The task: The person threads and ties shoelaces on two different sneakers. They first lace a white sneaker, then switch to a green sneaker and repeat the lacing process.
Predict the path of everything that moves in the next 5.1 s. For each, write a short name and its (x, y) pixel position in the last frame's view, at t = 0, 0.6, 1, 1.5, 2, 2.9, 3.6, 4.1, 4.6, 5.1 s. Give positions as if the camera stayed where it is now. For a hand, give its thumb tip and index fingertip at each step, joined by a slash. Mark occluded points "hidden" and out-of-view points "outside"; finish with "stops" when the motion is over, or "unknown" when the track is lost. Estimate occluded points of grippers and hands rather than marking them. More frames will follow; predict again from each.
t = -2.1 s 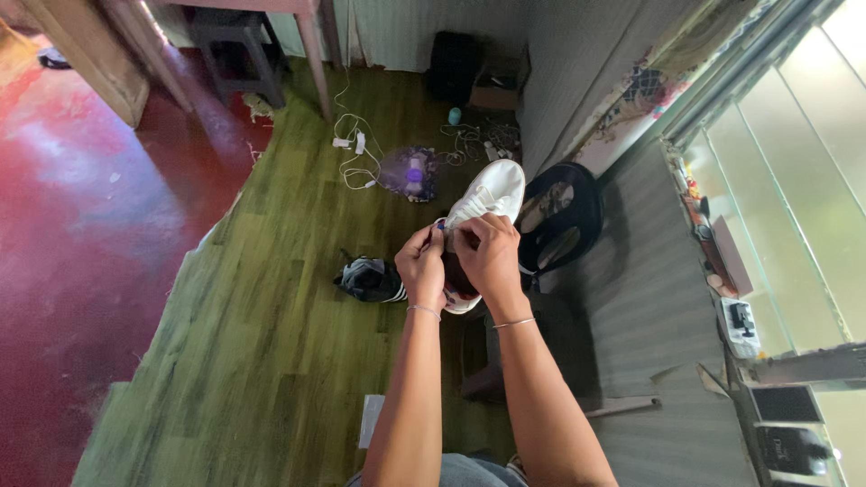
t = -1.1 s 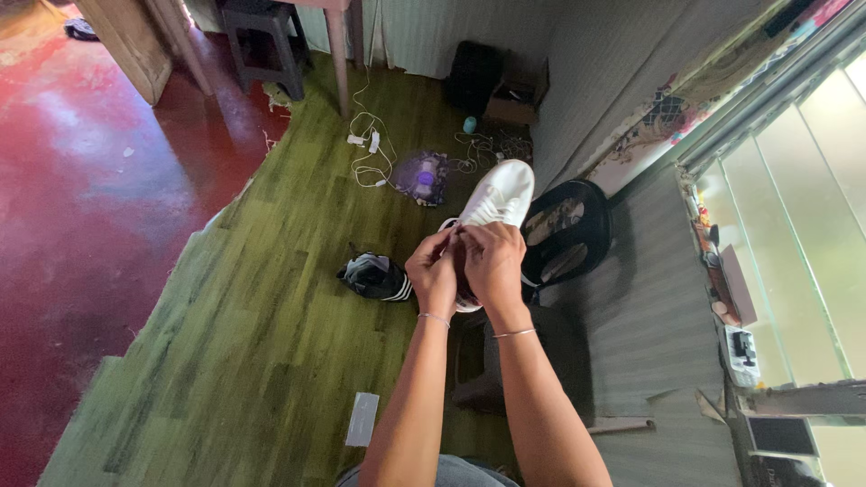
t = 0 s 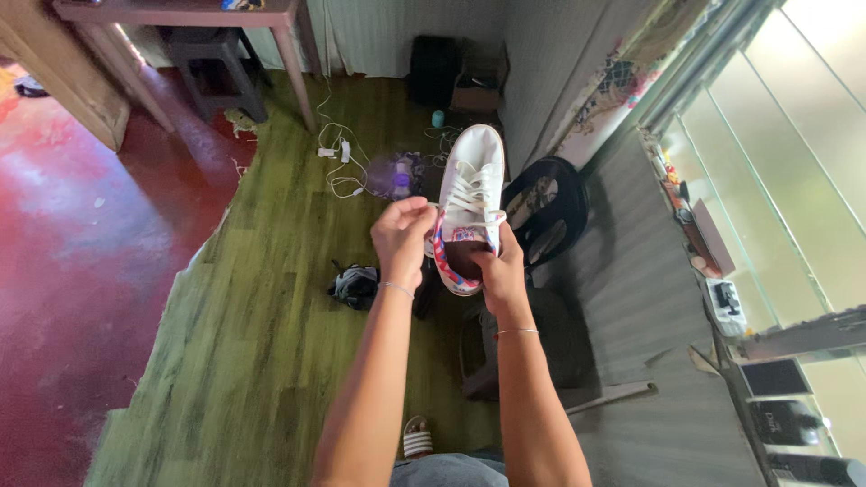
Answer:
white sneaker with pink lining: (470, 208) (483, 202) (495, 200) (496, 209) (502, 218) (483, 195) (471, 198) (463, 198) (463, 204) (477, 213)
white shoelace: (463, 195) (458, 199) (486, 186) (487, 198) (480, 212) (475, 185) (477, 193) (477, 198) (475, 202) (487, 207)
left hand: (432, 210)/(425, 201) (392, 215)/(376, 210) (422, 240)/(422, 230) (450, 240)/(449, 211) (438, 195)/(439, 192) (484, 229)/(482, 217) (483, 212)/(487, 210) (484, 223)/(487, 220) (491, 227)/(490, 228) (499, 240)/(501, 232)
right hand: (473, 255)/(476, 216) (486, 248)/(500, 204) (493, 250)/(510, 199) (495, 256)/(508, 208) (503, 264)/(521, 217) (488, 237)/(506, 198) (505, 224)/(501, 218) (511, 224)/(499, 220) (506, 230)/(498, 224) (523, 230)/(509, 233)

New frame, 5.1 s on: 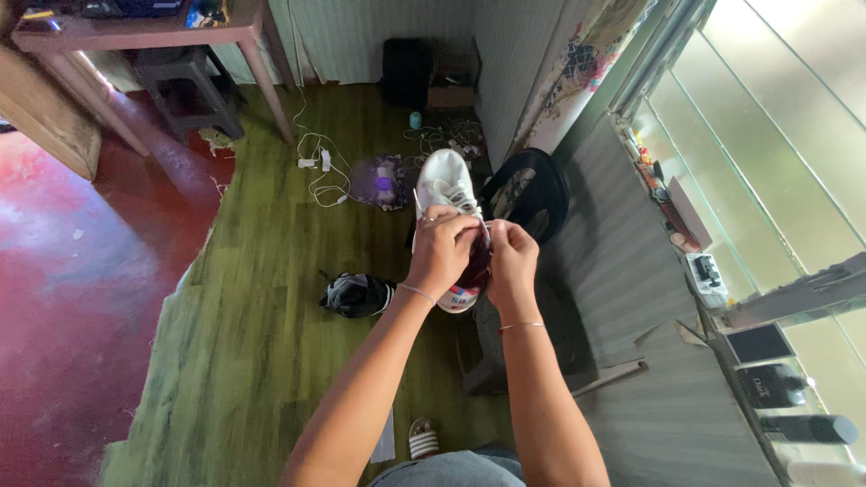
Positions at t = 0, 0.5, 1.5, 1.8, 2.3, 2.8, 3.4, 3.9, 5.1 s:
white sneaker with pink lining: (451, 207) (459, 214) (506, 224) (543, 220) (553, 231) (563, 204) (568, 207) (510, 215) (409, 206)
white shoelace: (460, 200) (466, 208) (507, 217) (540, 214) (553, 209) (569, 184) (571, 187) (504, 193) (409, 201)
left hand: (475, 231)/(476, 223) (464, 232)/(444, 203) (493, 243)/(486, 219) (535, 247)/(516, 225) (529, 219)/(557, 225) (550, 195)/(544, 210) (557, 197)/(548, 211) (489, 202)/(498, 206) (409, 227)/(409, 224)
right hand: (498, 219)/(485, 223) (525, 220)/(506, 219) (520, 252)/(533, 214) (563, 238)/(557, 226) (588, 239)/(591, 226) (616, 225)/(618, 216) (624, 220)/(627, 212) (586, 238)/(573, 233) (429, 226)/(431, 229)

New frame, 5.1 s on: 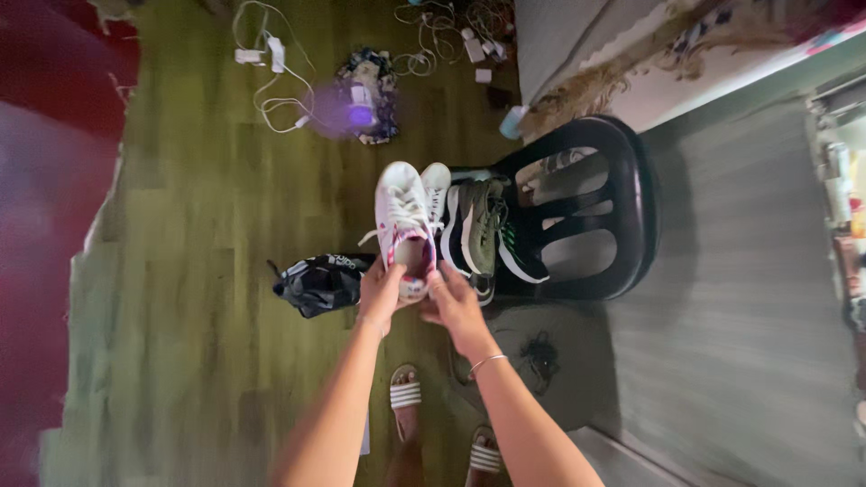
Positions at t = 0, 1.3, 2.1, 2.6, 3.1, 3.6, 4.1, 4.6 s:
white sneaker with pink lining: (405, 227) (434, 211) (448, 229) stops
olive green sneaker: (480, 227) (521, 254) (577, 284) (756, 426) outside outside outside (712, 480)
olive green shoelace: (497, 214) (545, 236) (585, 242) (736, 359) outside outside outside outside
white shoelace: (406, 210) (444, 198) (456, 209) stops
left hand: (401, 268)/(401, 251) (429, 227)/(420, 228) (500, 293)/(461, 240) outside/(598, 363) outside outside outside outside
right hand: (436, 278)/(440, 268) (523, 303)/(510, 298) (618, 352)/(613, 346) outside outside outside unknown

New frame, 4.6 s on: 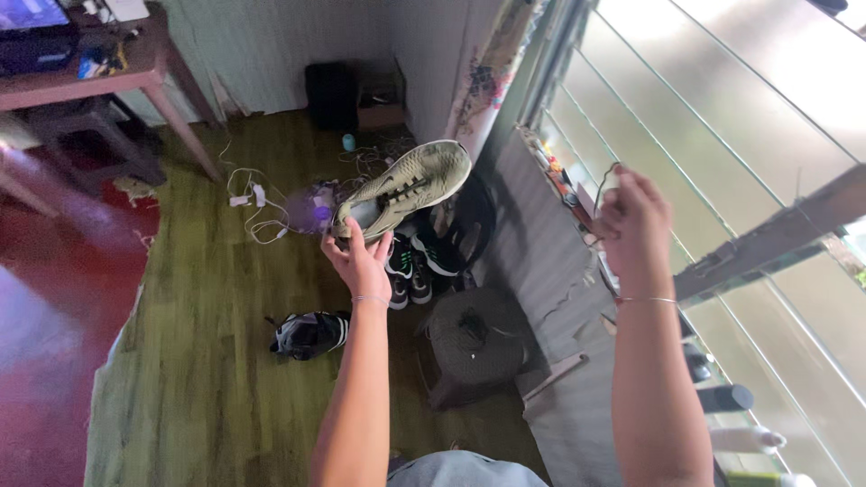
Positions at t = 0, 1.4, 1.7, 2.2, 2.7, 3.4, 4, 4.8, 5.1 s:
olive green sneaker: (402, 192) (494, 206) (492, 212) (454, 229) (400, 215) (372, 166) (294, 165) (362, 194) (397, 205)
olive green shoelace: (604, 203) (512, 274) (516, 286) (478, 288) (500, 264) (450, 190) (439, 203) (446, 261) (491, 269)
left hand: (349, 222)/(330, 225) (472, 208)/(466, 212) (473, 222)/(473, 217) (442, 216)/(428, 213) (441, 229)/(427, 200) (387, 175)/(387, 168) (300, 147)/(295, 174) (391, 211)/(387, 185) (436, 218)/(429, 204)
right hand: (626, 178)/(616, 171) (538, 201)/(536, 208) (539, 207)/(533, 213) (490, 221)/(485, 229) (461, 214)/(454, 218) (511, 211)/(504, 214) (580, 251)/(574, 248) (476, 206)/(467, 183) (446, 199)/(447, 203)

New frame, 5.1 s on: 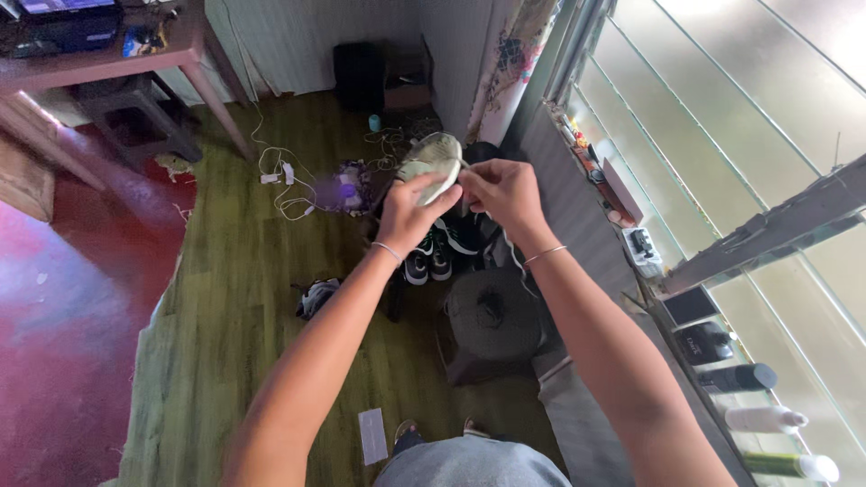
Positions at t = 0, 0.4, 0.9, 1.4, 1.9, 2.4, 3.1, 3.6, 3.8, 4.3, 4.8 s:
olive green sneaker: (417, 179) (431, 195) (418, 187) (439, 185) (462, 179) (490, 178) (511, 184) (390, 172) (328, 166) (298, 172) (378, 180)
olive green shoelace: (509, 243) (487, 213) (494, 215) (458, 252) (493, 225) (555, 249) (555, 253) (475, 201) (449, 200) (439, 228) (466, 251)
left hand: (454, 191)/(448, 178) (458, 201)/(458, 207) (439, 190)/(442, 193) (478, 203)/(467, 204) (500, 202)/(492, 193) (484, 181)/(456, 158) (526, 194)/(519, 192) (391, 165)/(386, 170) (323, 155)/(319, 162) (293, 159)/(291, 164) (419, 192)/(406, 172)
right hand: (466, 172)/(466, 178) (506, 186)/(515, 187) (535, 234)/(536, 239) (512, 212)/(513, 197) (515, 173)/(507, 168) (555, 178)/(546, 178) (542, 199)/(538, 202) (554, 226)/(546, 223) (553, 231)/(546, 229) (552, 220)/(549, 219) (450, 193)/(453, 193)

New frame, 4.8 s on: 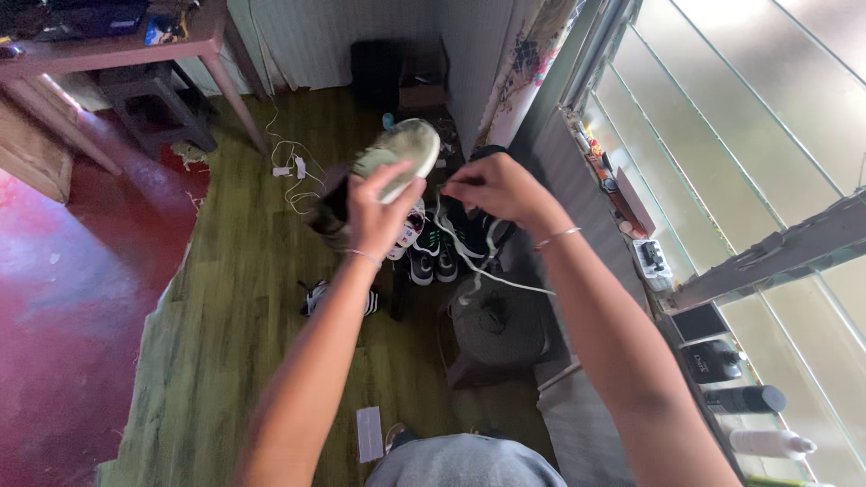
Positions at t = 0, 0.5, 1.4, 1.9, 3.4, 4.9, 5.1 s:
olive green sneaker: (379, 176) (376, 172) (258, 183) (290, 185) (456, 199) (458, 234) (459, 240)
olive green shoelace: (463, 250) (448, 194) (435, 202) (435, 226) (478, 277) (467, 220) (464, 219)
left hand: (419, 189)/(407, 169) (409, 180)/(397, 180) (279, 168)/(277, 176) (307, 184)/(304, 187) (436, 210)/(432, 193) (463, 226)/(464, 196) (461, 219)/(455, 203)
right hand: (450, 192)/(453, 192) (474, 202)/(468, 211) (580, 224)/(569, 224) (586, 202)/(576, 202) (462, 202)/(463, 187) (467, 214)/(465, 208) (465, 214)/(463, 207)

